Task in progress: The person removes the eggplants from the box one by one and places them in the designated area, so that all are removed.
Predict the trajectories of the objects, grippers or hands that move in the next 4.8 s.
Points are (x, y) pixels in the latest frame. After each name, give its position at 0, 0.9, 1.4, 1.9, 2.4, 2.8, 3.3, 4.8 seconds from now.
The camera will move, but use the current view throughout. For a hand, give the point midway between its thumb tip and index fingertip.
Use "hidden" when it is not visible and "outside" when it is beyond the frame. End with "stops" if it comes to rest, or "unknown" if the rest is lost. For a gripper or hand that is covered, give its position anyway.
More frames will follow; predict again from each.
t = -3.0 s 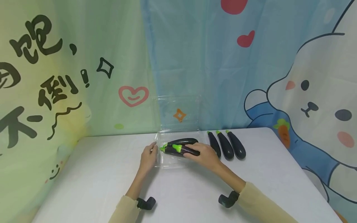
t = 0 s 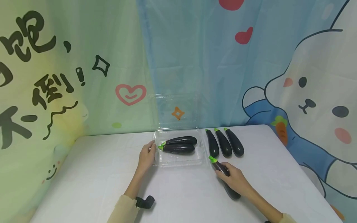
dark purple eggplant: (225, 177) (223, 180) (222, 180) (221, 181) (221, 181) (220, 181) stops
right hand: (221, 165) (220, 166) (221, 166) (220, 166) (220, 166) (220, 166) (220, 164) (202, 156)

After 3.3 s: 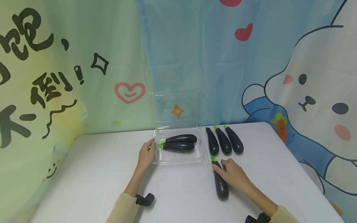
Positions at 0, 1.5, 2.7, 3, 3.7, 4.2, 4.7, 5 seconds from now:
right hand: (220, 161) (201, 154) (185, 151) (182, 148) (176, 146) (174, 145) (174, 150) (174, 151)

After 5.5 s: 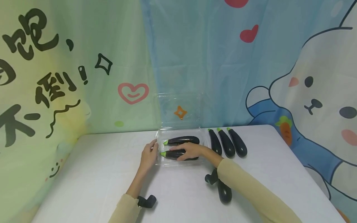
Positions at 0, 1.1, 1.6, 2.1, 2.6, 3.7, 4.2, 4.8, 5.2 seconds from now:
dark purple eggplant: (180, 154) (179, 154) (179, 154) (179, 152) (181, 147) (193, 153) (205, 158) (215, 161) (225, 163)
right hand: (177, 153) (177, 153) (176, 153) (176, 151) (178, 147) (193, 151) (205, 154) (215, 158) (223, 160)

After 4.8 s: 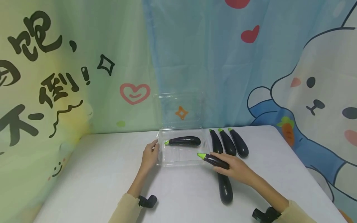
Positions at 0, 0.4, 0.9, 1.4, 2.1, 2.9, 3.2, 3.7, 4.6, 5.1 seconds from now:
dark purple eggplant: (216, 162) (226, 164) (235, 169) (241, 175) (242, 177) (245, 179) (245, 179) (245, 181) stops
right hand: (216, 158) (224, 161) (232, 164) (237, 166) (239, 166) (242, 165) stops

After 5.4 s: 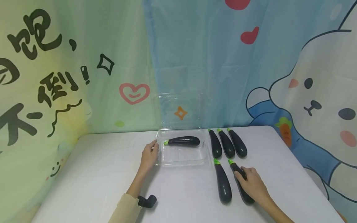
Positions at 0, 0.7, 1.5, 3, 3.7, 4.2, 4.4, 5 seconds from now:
dark purple eggplant: (242, 181) (246, 193) stops
right hand: (241, 168) (232, 157) (203, 148) (181, 138) stops

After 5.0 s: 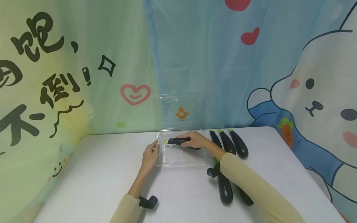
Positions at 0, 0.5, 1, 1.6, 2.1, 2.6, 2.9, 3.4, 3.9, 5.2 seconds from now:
dark purple eggplant: (182, 142) (184, 143) (184, 142) (186, 145) (191, 146) (211, 152) (234, 157) (255, 174) (257, 180) (255, 182)
clear plastic clamshell box: (182, 149) (182, 149) (182, 149) (182, 149) (182, 149) (182, 149) (182, 149) (182, 149) (182, 150) (183, 162)
right hand: (183, 140) (184, 140) (184, 139) (187, 141) (192, 143) (214, 149) (236, 152) (257, 164) (258, 169) (256, 171)

